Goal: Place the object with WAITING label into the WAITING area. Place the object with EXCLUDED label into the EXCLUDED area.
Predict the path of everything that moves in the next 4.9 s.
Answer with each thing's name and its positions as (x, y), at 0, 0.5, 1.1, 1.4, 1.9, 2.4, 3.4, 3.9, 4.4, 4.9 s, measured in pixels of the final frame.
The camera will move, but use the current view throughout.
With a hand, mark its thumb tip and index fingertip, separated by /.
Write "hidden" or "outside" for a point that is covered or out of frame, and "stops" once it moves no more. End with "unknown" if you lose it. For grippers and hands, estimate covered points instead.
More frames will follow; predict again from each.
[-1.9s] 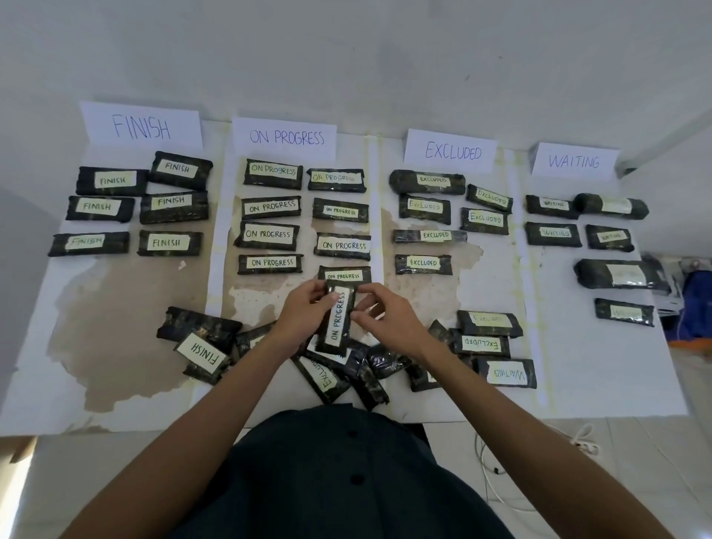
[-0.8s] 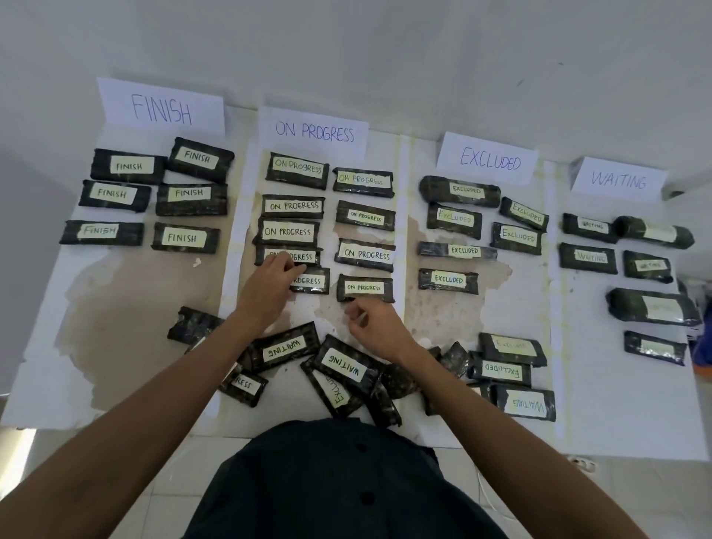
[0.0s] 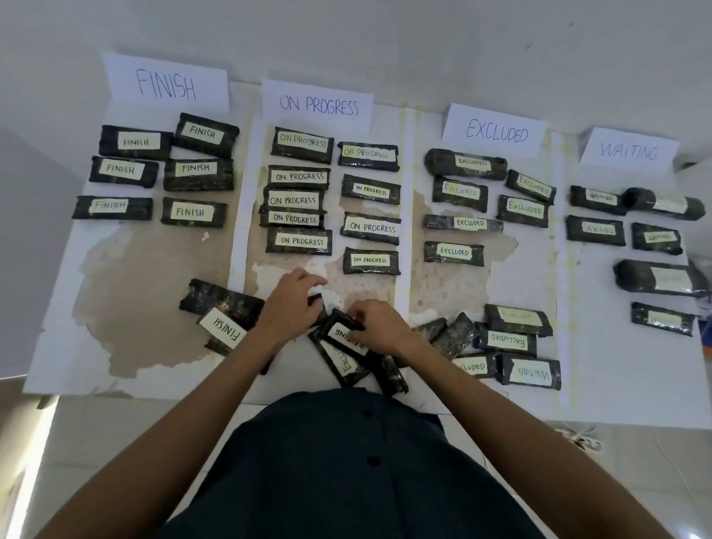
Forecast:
black packet labeled WAITING: (348, 337) (398, 292) (516, 293) (563, 286) (605, 305) stops
black packet labeled EXCLUDED: (518, 319) (518, 319) (518, 319) (518, 319) (518, 319) (518, 319) (535, 264) (526, 255) stops
black packet labeled EXCLUDED: (506, 341) (506, 341) (506, 341) (506, 341) (506, 341) (506, 341) (506, 341) (506, 341) (500, 339) (510, 304)
left hand: (319, 299)/(324, 280) (389, 322)/(382, 280) (508, 321)/(504, 278) (554, 305)/(553, 267) (595, 317)/(599, 286) (567, 317)/(570, 295) (518, 280)/(519, 247) (512, 275)/(512, 245) (489, 328)/(491, 307) (505, 319)/(482, 284)
right hand: (349, 334)/(349, 318) (403, 301)/(406, 297) (546, 302)/(550, 301) (592, 324)/(595, 318) (596, 353)/(597, 337) (589, 347)/(584, 329) (547, 280)/(547, 253) (544, 272)/(542, 245) (516, 347)/(502, 316) (509, 312)/(518, 298)

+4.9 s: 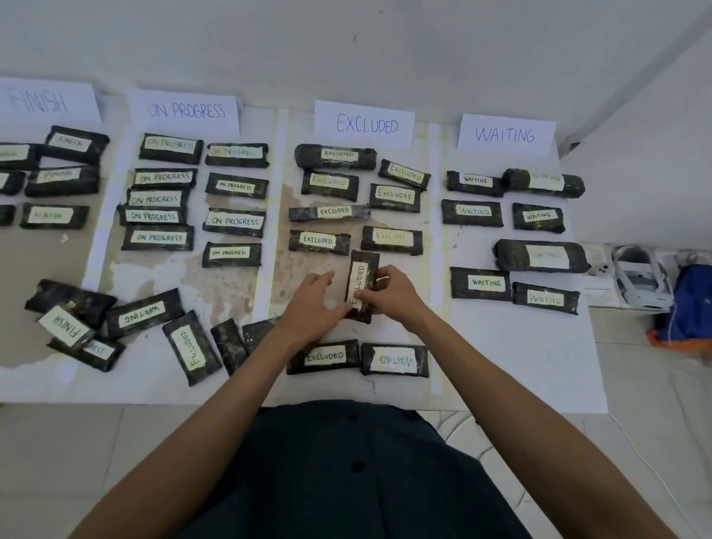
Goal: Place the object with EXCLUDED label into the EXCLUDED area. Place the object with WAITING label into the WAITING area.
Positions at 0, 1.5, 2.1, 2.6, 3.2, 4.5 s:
black packet labeled EXCLUDED: (360, 286) (316, 266) stops
black packet labeled WAITING: (394, 359) (389, 342) (437, 319) (492, 325) (542, 327) (537, 325)
left hand: (349, 300)/(332, 267) (305, 280)/(319, 249) (414, 325)/(422, 308) (464, 321)/(471, 301) (516, 329)/(527, 305) (286, 343)/(288, 323)
right hand: (354, 293)/(370, 279) (382, 359)/(383, 328) (453, 314)/(465, 303) (504, 344)/(527, 316) (554, 341)/(559, 337) (324, 348)/(317, 315)

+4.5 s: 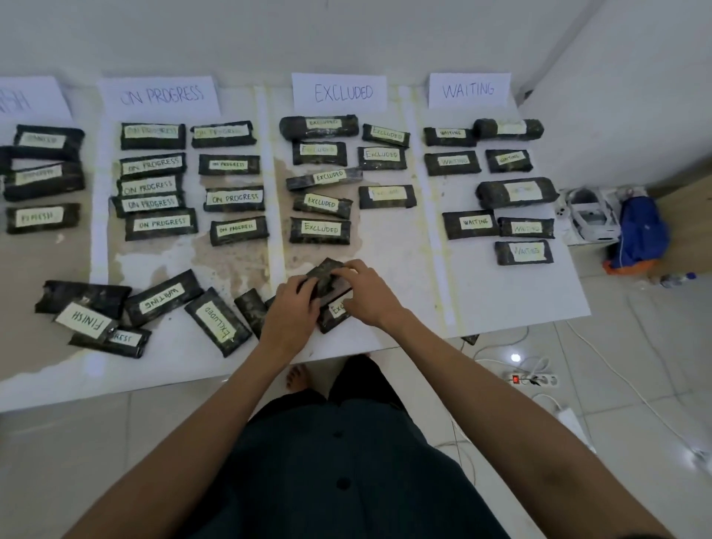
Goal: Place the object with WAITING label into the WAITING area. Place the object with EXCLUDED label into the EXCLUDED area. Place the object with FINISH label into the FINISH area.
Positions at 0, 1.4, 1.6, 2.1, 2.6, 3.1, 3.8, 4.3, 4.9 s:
black packet labeled WAITING: (319, 280) (387, 230) (378, 231) (431, 259) (463, 258) (471, 260) stops
black packet labeled EXCLUDED: (338, 308) (338, 308) (338, 308) (338, 308) (338, 308) (338, 308) (376, 263) (387, 214) (391, 211)
left hand: (313, 298)/(311, 281) (345, 253)/(347, 244) (344, 251)/(346, 241) (398, 268)/(399, 256) (427, 280)/(427, 264) (382, 294)/(385, 270) (365, 282)/(369, 252) (356, 243)/(352, 214) (329, 297)/(313, 264)
right hand: (348, 299)/(335, 271) (402, 243)/(399, 219) (395, 244)/(390, 219) (449, 273)/(444, 246) (484, 271)/(479, 249) (454, 276)/(445, 245) (403, 266)/(391, 250) (414, 220)/(406, 202) (378, 241)/(368, 220)

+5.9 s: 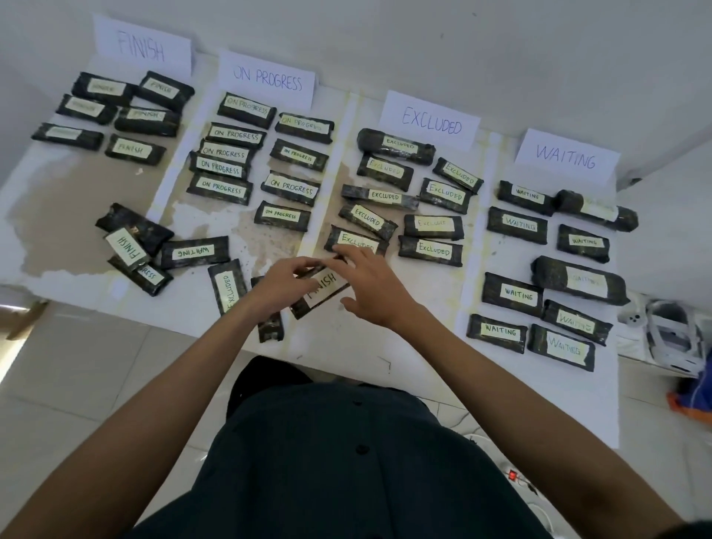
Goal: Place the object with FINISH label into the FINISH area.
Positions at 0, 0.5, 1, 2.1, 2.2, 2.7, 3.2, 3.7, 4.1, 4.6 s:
black packet labeled FINISH: (317, 288) (221, 243) (108, 165) (106, 174) stops
black packet labeled FINISH: (135, 227) (135, 227) (135, 227) (118, 217) (109, 213) (96, 214) (52, 160) (53, 164) stops
left hand: (317, 281)/(325, 259) (193, 224)/(191, 208) (65, 196)/(59, 170) (73, 207)/(80, 206) (61, 197)/(78, 203) (55, 207)/(57, 190) (8, 175)/outside (31, 205)/(14, 175) (57, 227)/(68, 206) (98, 247)/(98, 215)
right hand: (344, 297)/(327, 258) (251, 260)/(243, 227) (132, 189)/(144, 162) (131, 228)/(131, 217) (123, 219)/(115, 205) (95, 233)/(100, 205) (59, 175)/(63, 154) (54, 179)/(60, 157) (107, 214)/(110, 204) (112, 237)/(125, 229)

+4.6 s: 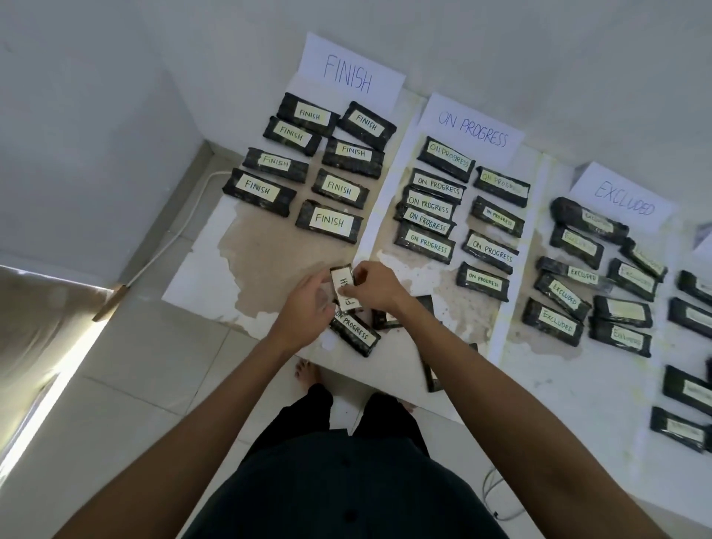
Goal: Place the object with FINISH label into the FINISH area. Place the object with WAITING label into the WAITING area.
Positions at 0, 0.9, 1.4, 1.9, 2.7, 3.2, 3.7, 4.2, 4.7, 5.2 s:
small packet labeled FINISH: (346, 288) (319, 251) stops
black packet labeled ON PROGRESS: (354, 330) (343, 325) (374, 286) (412, 253) stops
black packet labeled WAITING: (395, 316) (395, 316) (395, 316) (395, 316) (395, 312) (469, 313) (549, 362) (655, 427) (677, 465) (692, 474)
left hand: (333, 303)/(330, 267) (300, 257)/(314, 230) (328, 274)/(336, 248) (385, 276)/(397, 246) (379, 317)/(385, 285) (455, 328)/(457, 288) (556, 394)/(561, 349) (663, 452)/(668, 412) (679, 482)/(692, 451) (686, 480)/(693, 460)
right hand: (341, 291)/(354, 284) (346, 345)/(348, 309) (374, 309)/(377, 278) (423, 273)/(416, 254) (411, 311)/(400, 291) (477, 315)/(491, 309) (575, 372)/(579, 368) (704, 469)/(707, 466) (701, 496)/outside (692, 488)/(708, 472)

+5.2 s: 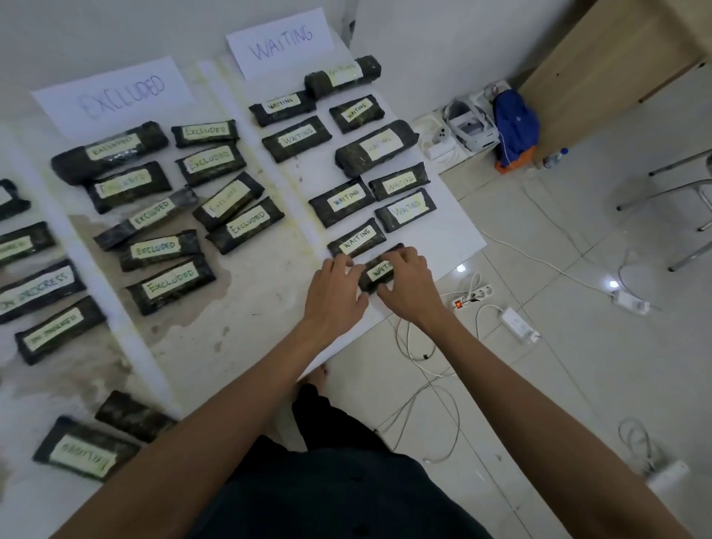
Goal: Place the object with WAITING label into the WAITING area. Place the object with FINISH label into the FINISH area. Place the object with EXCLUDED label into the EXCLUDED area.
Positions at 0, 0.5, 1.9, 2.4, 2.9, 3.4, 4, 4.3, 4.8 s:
black packet labeled FINISH: (136, 418) (136, 418) (91, 448) outside outside outside stops
left hand: (365, 290)/(362, 266) (239, 365)/(237, 335) (30, 474)/(8, 433) outside outside outside outside outside outside/(7, 499)
right hand: (379, 287)/(384, 258) (255, 360)/(251, 331) (117, 446)/(89, 443) (1, 511)/outside outside outside outside outside (57, 479)/(65, 432)

